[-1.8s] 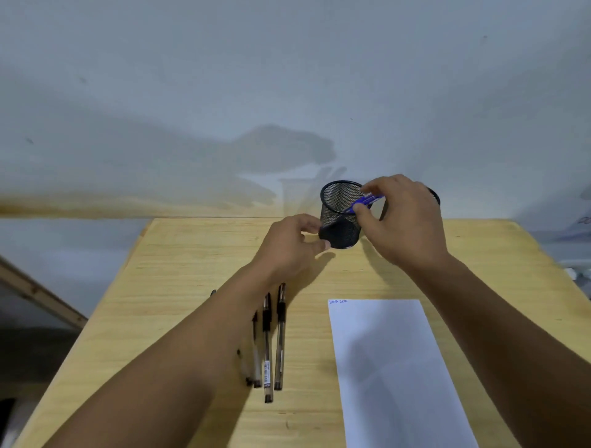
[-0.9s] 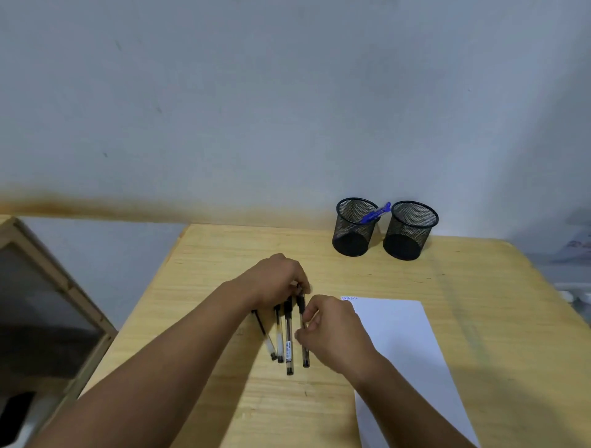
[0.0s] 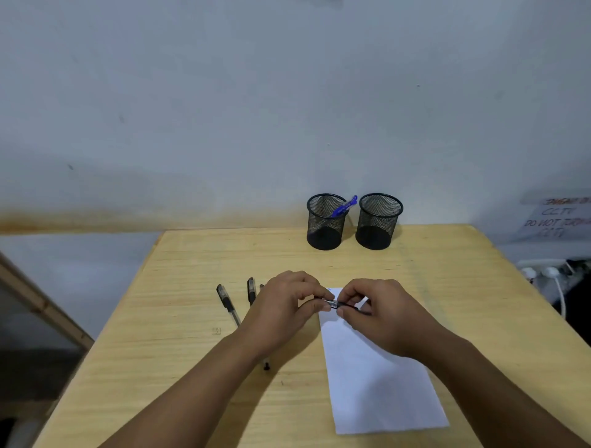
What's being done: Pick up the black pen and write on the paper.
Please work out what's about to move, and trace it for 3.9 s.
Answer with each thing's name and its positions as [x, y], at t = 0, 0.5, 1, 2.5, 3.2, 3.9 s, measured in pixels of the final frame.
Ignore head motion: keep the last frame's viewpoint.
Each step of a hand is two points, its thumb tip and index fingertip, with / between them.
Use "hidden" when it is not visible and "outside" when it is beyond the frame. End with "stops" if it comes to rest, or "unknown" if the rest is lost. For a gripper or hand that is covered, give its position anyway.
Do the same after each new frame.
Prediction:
black pen: [357, 310] [357, 310] [362, 306] [382, 270] [376, 273] [376, 275]
clear pen cap with black clip: [326, 302] [325, 303] [298, 285] [292, 281] stops
left hand: [328, 303]/[333, 297] [326, 301]/[329, 296] [293, 281]/[294, 276] [339, 342]/[323, 321] [338, 341]/[323, 315] [338, 340]/[323, 316]
right hand: [340, 308]/[339, 309] [335, 305]/[337, 312] [359, 300]/[348, 303] [355, 275]/[351, 274] [341, 281]/[346, 282] [343, 283]/[349, 283]

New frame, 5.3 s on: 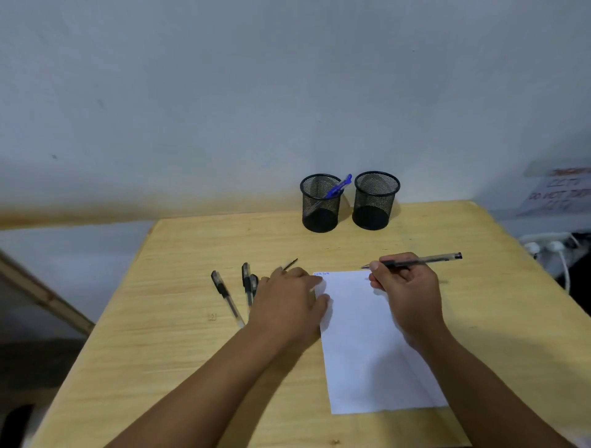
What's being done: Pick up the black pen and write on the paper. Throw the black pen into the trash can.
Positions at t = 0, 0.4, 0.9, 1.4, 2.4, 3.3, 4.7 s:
black pen: [412, 262] [434, 277] [447, 276] [467, 303] outside outside hidden
clear pen cap with black clip: [289, 265] [285, 263] [357, 270] [398, 294] outside hidden hidden
left hand: [325, 294]/[318, 293] [282, 259]/[280, 264] [350, 266]/[356, 265] [400, 292]/[405, 290] outside outside [292, 281]/[300, 257]
right hand: [374, 265]/[377, 264] [391, 277]/[397, 273] [406, 273]/[409, 270] [424, 297]/[430, 291] outside outside [361, 291]/[353, 284]

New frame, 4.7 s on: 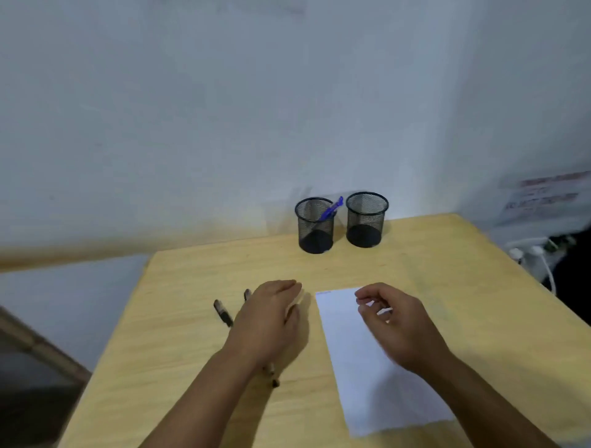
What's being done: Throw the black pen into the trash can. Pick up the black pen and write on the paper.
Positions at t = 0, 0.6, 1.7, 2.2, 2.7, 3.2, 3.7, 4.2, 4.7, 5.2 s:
black pen: [272, 371] [267, 348] [360, 322] [383, 328] [375, 311] [386, 281] [376, 276] stops
clear pen cap with black clip: hidden [254, 313] [331, 318] [284, 286] stops
left hand: [295, 303]/[301, 279] [252, 309]/[261, 300] [328, 310]/[336, 312] [284, 284]/[287, 286] [343, 334]/[327, 302] [350, 346]/[328, 307] [352, 347]/[328, 310] [352, 346]/[319, 308] stops
right hand: [363, 308]/[355, 301] [264, 337]/[260, 327] [339, 322]/[339, 323] [373, 311]/[360, 295] [366, 307]/[364, 283] [363, 275]/[361, 270] [345, 283]/[349, 278] [341, 283]/[346, 285] stops

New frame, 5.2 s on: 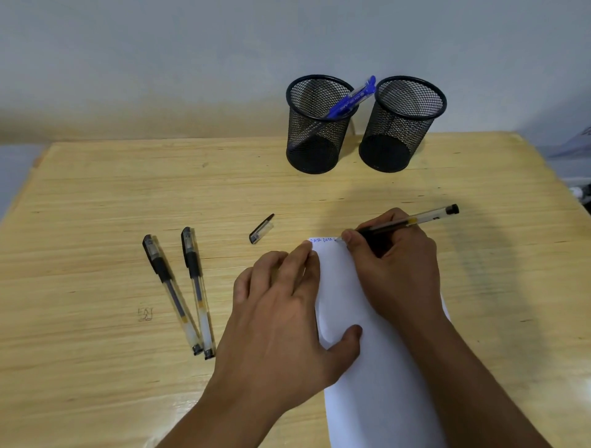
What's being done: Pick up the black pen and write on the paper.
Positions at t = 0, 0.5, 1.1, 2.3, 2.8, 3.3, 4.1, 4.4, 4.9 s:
black pen: [404, 223] [403, 223] [404, 224] [407, 220] [407, 221] [407, 221] [450, 236] [476, 273] [518, 292]
clear pen cap with black clip: [261, 229] [261, 229] [261, 229] [261, 229] [261, 229] [261, 229] [261, 229] [261, 229] [280, 227]
left hand: [356, 330]/[313, 267] [356, 330]/[313, 267] [355, 331]/[313, 266] [356, 330]/[314, 269] [356, 330]/[314, 269] [355, 330]/[313, 268] [359, 328]/[314, 251] [308, 267]/[288, 222] [272, 230]/[276, 231]
right hand: [347, 231]/[356, 233] [348, 232]/[357, 235] [347, 232]/[357, 237] [350, 228]/[363, 231] [351, 229]/[364, 231] [350, 229]/[364, 231] [389, 234]/[395, 227] [407, 271]/[424, 258] [451, 295]/[472, 290]

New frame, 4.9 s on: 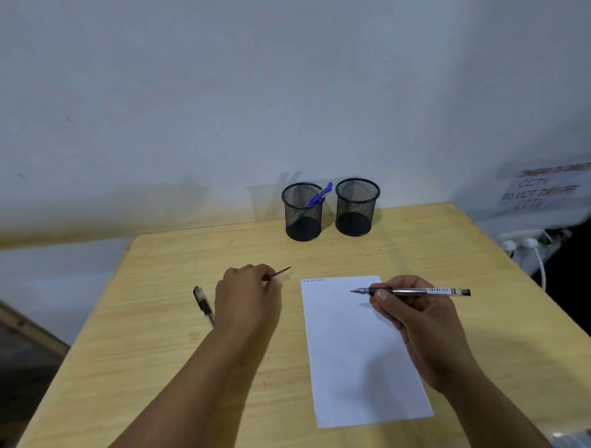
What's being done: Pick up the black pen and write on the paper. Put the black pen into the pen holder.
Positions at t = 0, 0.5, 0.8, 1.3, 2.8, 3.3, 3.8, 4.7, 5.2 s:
black pen: [411, 292] [392, 297] [380, 303] [367, 273] [317, 201] stops
black pen: [228, 319] [228, 319] [228, 319] [228, 319] [228, 319] [231, 315] [286, 314] [334, 309] [355, 310]
clear pen cap with black clip: [279, 272] [323, 303] [332, 309] [333, 301] hidden hidden hidden hidden hidden
clear pen cap with black clip: [221, 288] [221, 288] [221, 288] [221, 288] hidden [219, 289] [260, 298] [304, 304] [273, 285]
left hand: [274, 274]/[277, 276] [314, 311]/[316, 301] [322, 317]/[327, 308] [335, 313]/[330, 305] [259, 241]/[264, 236] [209, 291]/[227, 283] [256, 297]/[257, 292] [305, 306]/[303, 308] [266, 284]/[265, 290]
right hand: [377, 298]/[381, 291] [359, 307]/[363, 300] [350, 313]/[356, 304] [347, 290]/[354, 285] [289, 244]/[285, 239] [236, 327]/[229, 316] [308, 325]/[293, 315] [316, 307]/[323, 311] [344, 293]/[340, 272]

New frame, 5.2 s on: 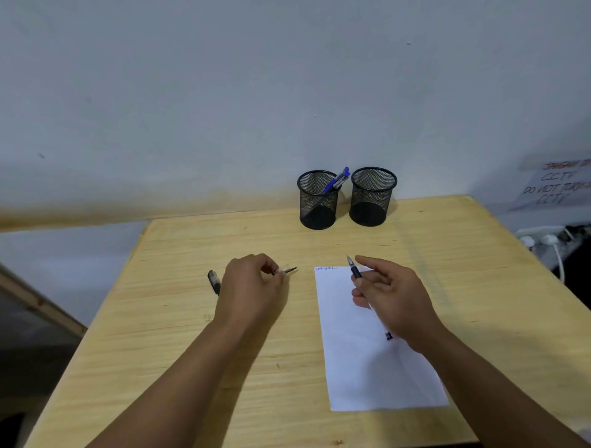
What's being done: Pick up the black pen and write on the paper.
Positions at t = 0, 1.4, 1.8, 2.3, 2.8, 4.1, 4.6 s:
black pen: [369, 297] [375, 250] stops
left hand: [280, 269]/[279, 275] [340, 322]/[323, 288] stops
right hand: [359, 281]/[355, 260] [349, 260]/[351, 257] stops

